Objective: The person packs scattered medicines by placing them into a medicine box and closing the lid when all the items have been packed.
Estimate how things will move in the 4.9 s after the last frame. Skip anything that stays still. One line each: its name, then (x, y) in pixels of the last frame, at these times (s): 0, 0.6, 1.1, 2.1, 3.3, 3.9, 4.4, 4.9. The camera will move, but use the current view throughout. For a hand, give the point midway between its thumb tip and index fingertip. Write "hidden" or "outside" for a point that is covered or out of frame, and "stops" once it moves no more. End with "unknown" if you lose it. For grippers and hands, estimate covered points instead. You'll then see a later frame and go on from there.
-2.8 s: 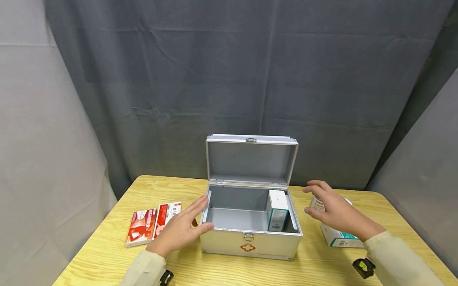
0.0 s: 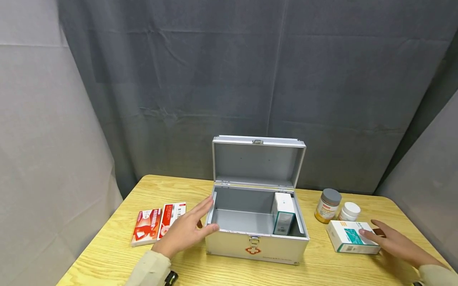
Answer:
white and teal medicine box: (354, 237) (352, 236) (353, 239) (357, 242) (348, 245) (352, 246) stops
right hand: (369, 224) (362, 229) (365, 231) (370, 232) (352, 231) (355, 239) (352, 235) (352, 235)

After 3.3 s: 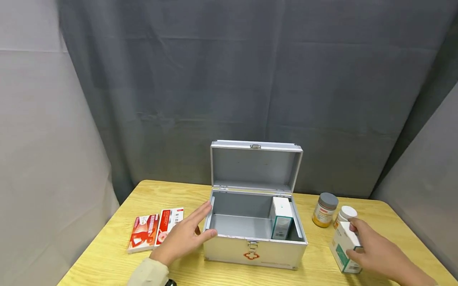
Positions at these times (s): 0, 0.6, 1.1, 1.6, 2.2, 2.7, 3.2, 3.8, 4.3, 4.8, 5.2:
white and teal medicine box: (346, 248) (349, 248) (349, 249) (348, 249) (348, 249) (356, 231) (355, 228) (355, 230) (346, 221) (333, 212) (326, 209)
right hand: (349, 235) (352, 242) (350, 238) (349, 239) (349, 240) (363, 232) (361, 227) (363, 228) (356, 219) (344, 212) (336, 209)

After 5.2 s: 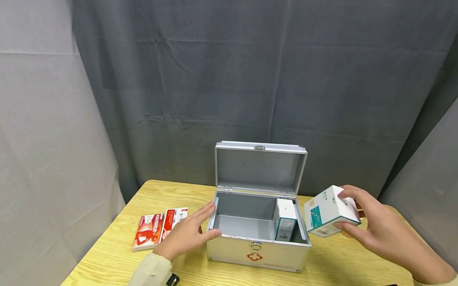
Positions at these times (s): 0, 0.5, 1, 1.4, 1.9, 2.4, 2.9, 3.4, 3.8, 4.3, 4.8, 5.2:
white and teal medicine box: (331, 211) (316, 209) (294, 210) (285, 215) (279, 218) (278, 223) (278, 227) (278, 227) (278, 228) (285, 228) (290, 228) (290, 229)
right hand: (341, 211) (325, 208) (304, 207) (292, 212) (284, 216) (279, 222) (279, 226) (280, 228) (280, 229) (286, 228) (293, 229) (293, 229)

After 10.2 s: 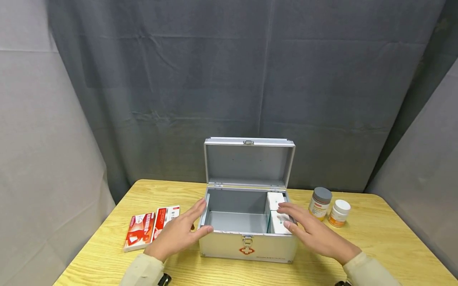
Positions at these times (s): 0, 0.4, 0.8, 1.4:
right hand: (285, 214) (283, 202) (293, 193) unknown

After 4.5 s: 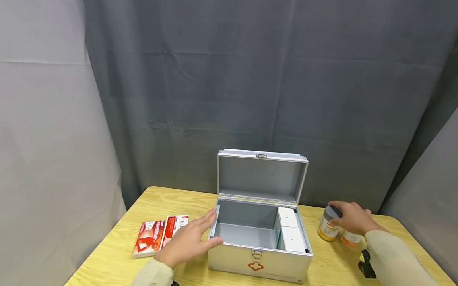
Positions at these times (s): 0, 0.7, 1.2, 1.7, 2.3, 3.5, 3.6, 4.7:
amber pill bottle with gray cap: (330, 223) (330, 221) (332, 219) (328, 216) (326, 211) (325, 207) (324, 206) hidden
right hand: (333, 210) (334, 209) (335, 209) (332, 207) (330, 203) stops

